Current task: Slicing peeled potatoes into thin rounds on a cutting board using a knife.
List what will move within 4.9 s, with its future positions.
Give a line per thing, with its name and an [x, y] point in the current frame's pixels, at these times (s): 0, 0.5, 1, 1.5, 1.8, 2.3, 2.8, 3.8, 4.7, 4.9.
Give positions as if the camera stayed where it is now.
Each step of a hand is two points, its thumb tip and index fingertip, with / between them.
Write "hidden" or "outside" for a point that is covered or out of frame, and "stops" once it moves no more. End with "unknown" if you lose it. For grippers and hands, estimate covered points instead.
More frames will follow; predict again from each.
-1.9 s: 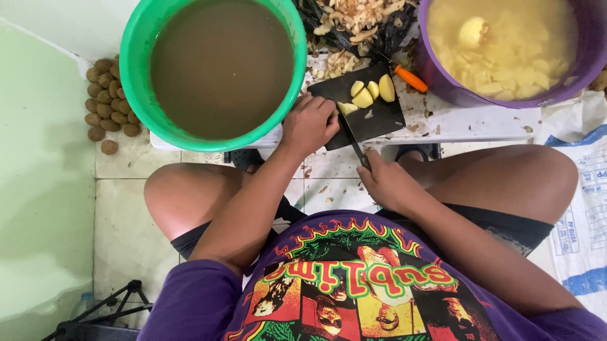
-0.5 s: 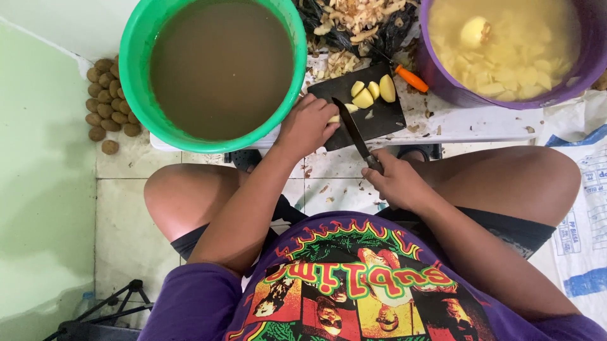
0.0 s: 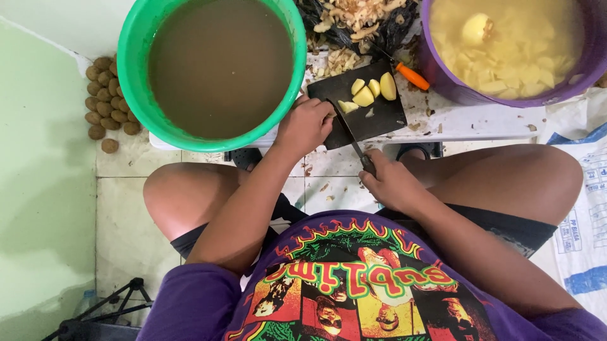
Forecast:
left hand: [332, 121]/[330, 118] [332, 118]/[331, 116] [332, 119]/[330, 116] [332, 120]/[330, 116] [332, 119]/[331, 117] [331, 119]/[331, 109] [332, 120]/[333, 112] [331, 120]/[336, 94] [330, 119]/[329, 114] [330, 118]/[329, 114]
right hand: [361, 172]/[366, 156] [364, 172]/[367, 159] [364, 172]/[366, 159] [364, 173]/[369, 158] [367, 179]/[372, 167] [356, 169]/[361, 158] [356, 169]/[362, 158] [371, 184]/[376, 175] [370, 181]/[375, 170] [367, 177]/[371, 167]

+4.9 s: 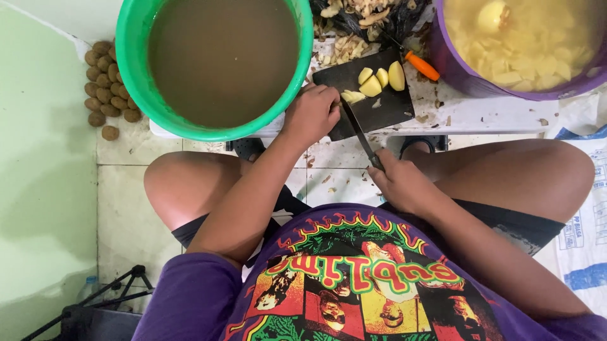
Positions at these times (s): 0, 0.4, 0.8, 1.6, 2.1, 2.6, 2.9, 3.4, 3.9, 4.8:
right hand: [372, 170]/[376, 159] [367, 166]/[371, 155] [376, 177]/[382, 166] [378, 177]/[381, 167] [378, 177]/[381, 167] [367, 169]/[373, 159] [369, 171]/[376, 161] [376, 184]/[384, 175] [372, 180]/[378, 169] [364, 168]/[370, 158]

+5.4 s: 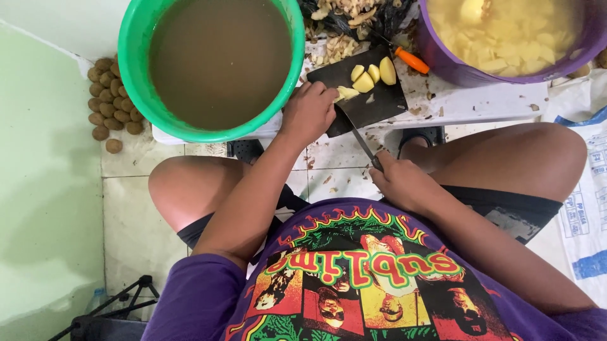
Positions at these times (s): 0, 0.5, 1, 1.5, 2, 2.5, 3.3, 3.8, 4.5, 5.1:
left hand: [330, 107]/[334, 96] [329, 107]/[327, 104] [328, 105]/[327, 107] [328, 106]/[331, 97] [327, 106]/[330, 97] [326, 106]/[326, 106] [325, 106]/[325, 106] [325, 106]/[325, 106] [328, 103]/[329, 99] [324, 109]/[333, 83]
right hand: [372, 172]/[377, 167] [375, 172]/[378, 165] [373, 171]/[377, 163] [364, 163]/[369, 153] [373, 171]/[380, 169] [374, 172]/[378, 165] [373, 170]/[375, 162] [365, 166]/[370, 158] [377, 170]/[383, 158] [379, 167]/[387, 153]

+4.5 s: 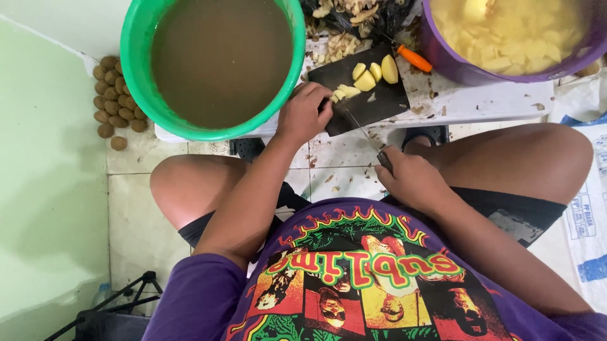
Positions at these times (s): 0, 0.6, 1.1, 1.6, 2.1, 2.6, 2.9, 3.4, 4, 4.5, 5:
dark-bladed kitchen knife: [368, 137] [368, 134] [380, 116] [388, 115] [386, 116] [385, 121] [383, 118] [393, 112] [388, 121] [408, 102] [400, 104]
bunch of thin potato slices: [347, 92] [347, 92] [348, 93] [349, 94] [351, 96] [353, 95] [352, 95] [349, 116] hidden hidden hidden
left hand: [329, 101]/[330, 98] [325, 107]/[334, 81] [326, 110]/[348, 83] [327, 104]/[347, 93] [334, 100]/[347, 96] [333, 98]/[337, 103] [332, 100]/[338, 101] [338, 120]/[347, 117] [451, 22]/outside [352, 103]/[360, 87] [350, 102]/[355, 84]
right hand: [378, 169]/[385, 157] [381, 167]/[388, 152] [388, 155]/[397, 139] [391, 151]/[399, 136] [394, 154]/[399, 139] [394, 155]/[398, 140] [393, 155]/[397, 140] [398, 149]/[404, 135] [395, 154]/[401, 151] [406, 139]/[412, 129] [400, 142]/[404, 131]

